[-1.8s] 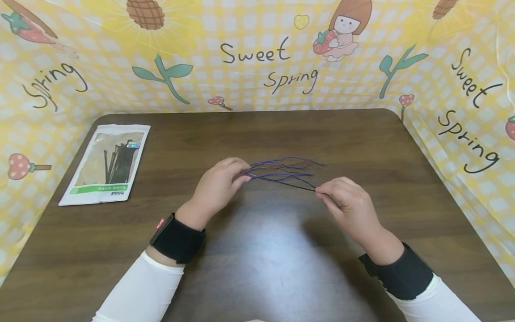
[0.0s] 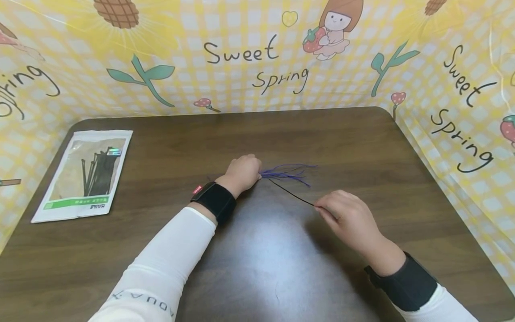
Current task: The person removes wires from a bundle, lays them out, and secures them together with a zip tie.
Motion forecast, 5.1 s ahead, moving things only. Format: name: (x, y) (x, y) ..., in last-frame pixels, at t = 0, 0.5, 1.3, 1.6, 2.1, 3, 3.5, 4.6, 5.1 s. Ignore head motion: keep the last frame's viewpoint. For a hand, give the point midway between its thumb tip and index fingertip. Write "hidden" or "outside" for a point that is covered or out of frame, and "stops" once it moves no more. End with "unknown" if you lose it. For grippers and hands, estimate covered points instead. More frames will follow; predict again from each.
black zip tie: (293, 194) (291, 196) (287, 194) (280, 184) (279, 180) (275, 176) stops
left hand: (251, 177) (249, 174) (248, 175) (248, 178) (247, 180) (246, 182) (252, 187) (259, 158) (263, 157)
right hand: (306, 206) (294, 202) (288, 199) (284, 200) (280, 196) (278, 194) stops

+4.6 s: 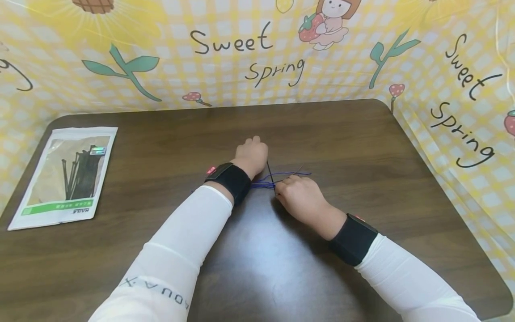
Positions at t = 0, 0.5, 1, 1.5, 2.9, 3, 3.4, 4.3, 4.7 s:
left hand: (253, 155) (258, 154) (262, 155) (266, 161) (269, 173) stops
right hand: (271, 195) (271, 193) (271, 186) (272, 179) (271, 174) (271, 174) (273, 175) stops

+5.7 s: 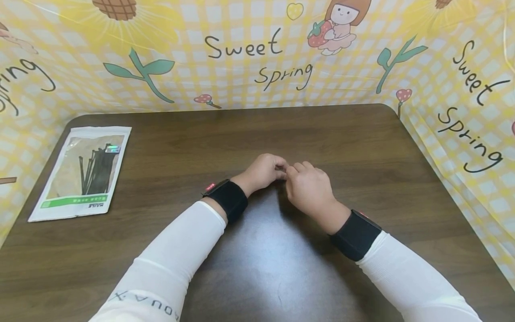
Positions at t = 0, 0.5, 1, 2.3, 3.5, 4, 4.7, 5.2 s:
black zip tie: hidden hidden hidden (281, 172) (282, 178) (278, 179) stops
left hand: (281, 174) (283, 174) (280, 174) (277, 174) (273, 180) (268, 181) stops
right hand: (285, 179) (287, 175) (285, 176) (276, 175) (277, 180) (275, 184) stops

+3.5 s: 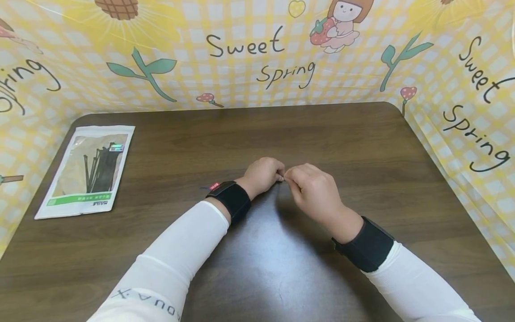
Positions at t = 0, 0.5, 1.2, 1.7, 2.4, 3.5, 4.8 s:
bundle of blue wires: (270, 182) (261, 178) (262, 177) (262, 178) (257, 177) (252, 177) (263, 173)
black zip tie: (283, 177) (280, 178) (281, 179) (281, 182) (281, 202) (283, 199) (287, 194)
left hand: (275, 179) (269, 180) (271, 180) (271, 180) (269, 178) (272, 176) (252, 178)
right hand: (279, 179) (276, 183) (278, 184) (277, 187) (276, 175) (279, 172) (283, 168)

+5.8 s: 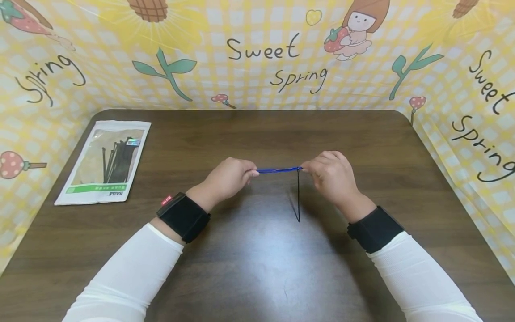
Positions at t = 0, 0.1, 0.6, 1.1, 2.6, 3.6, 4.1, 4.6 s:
bundle of blue wires: (261, 171) (261, 171) (257, 169) (256, 170) (257, 167) (247, 173) (249, 179) (273, 173)
black zip tie: (299, 192) (299, 192) (303, 188) (303, 188) (306, 186) (282, 193) (274, 198) (266, 200)
left hand: (249, 175) (248, 175) (240, 173) (237, 173) (258, 163) (281, 170) (271, 176) (256, 175)

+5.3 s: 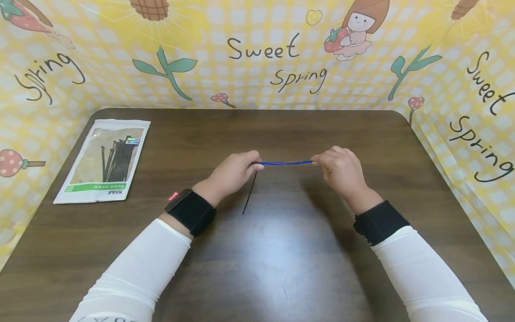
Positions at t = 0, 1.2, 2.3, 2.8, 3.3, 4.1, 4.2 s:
bundle of blue wires: (269, 164) (261, 158) (264, 162) (264, 164) (263, 165) (257, 168) (257, 168)
black zip tie: (251, 188) (249, 184) (260, 182) (269, 172) (265, 177) (256, 178) (256, 178)
left hand: (253, 167) (243, 160) (245, 165) (248, 166) (246, 165) (239, 168) (238, 168)
right hand: (305, 159) (295, 156) (260, 197) (271, 173) (264, 178) (259, 183) (259, 183)

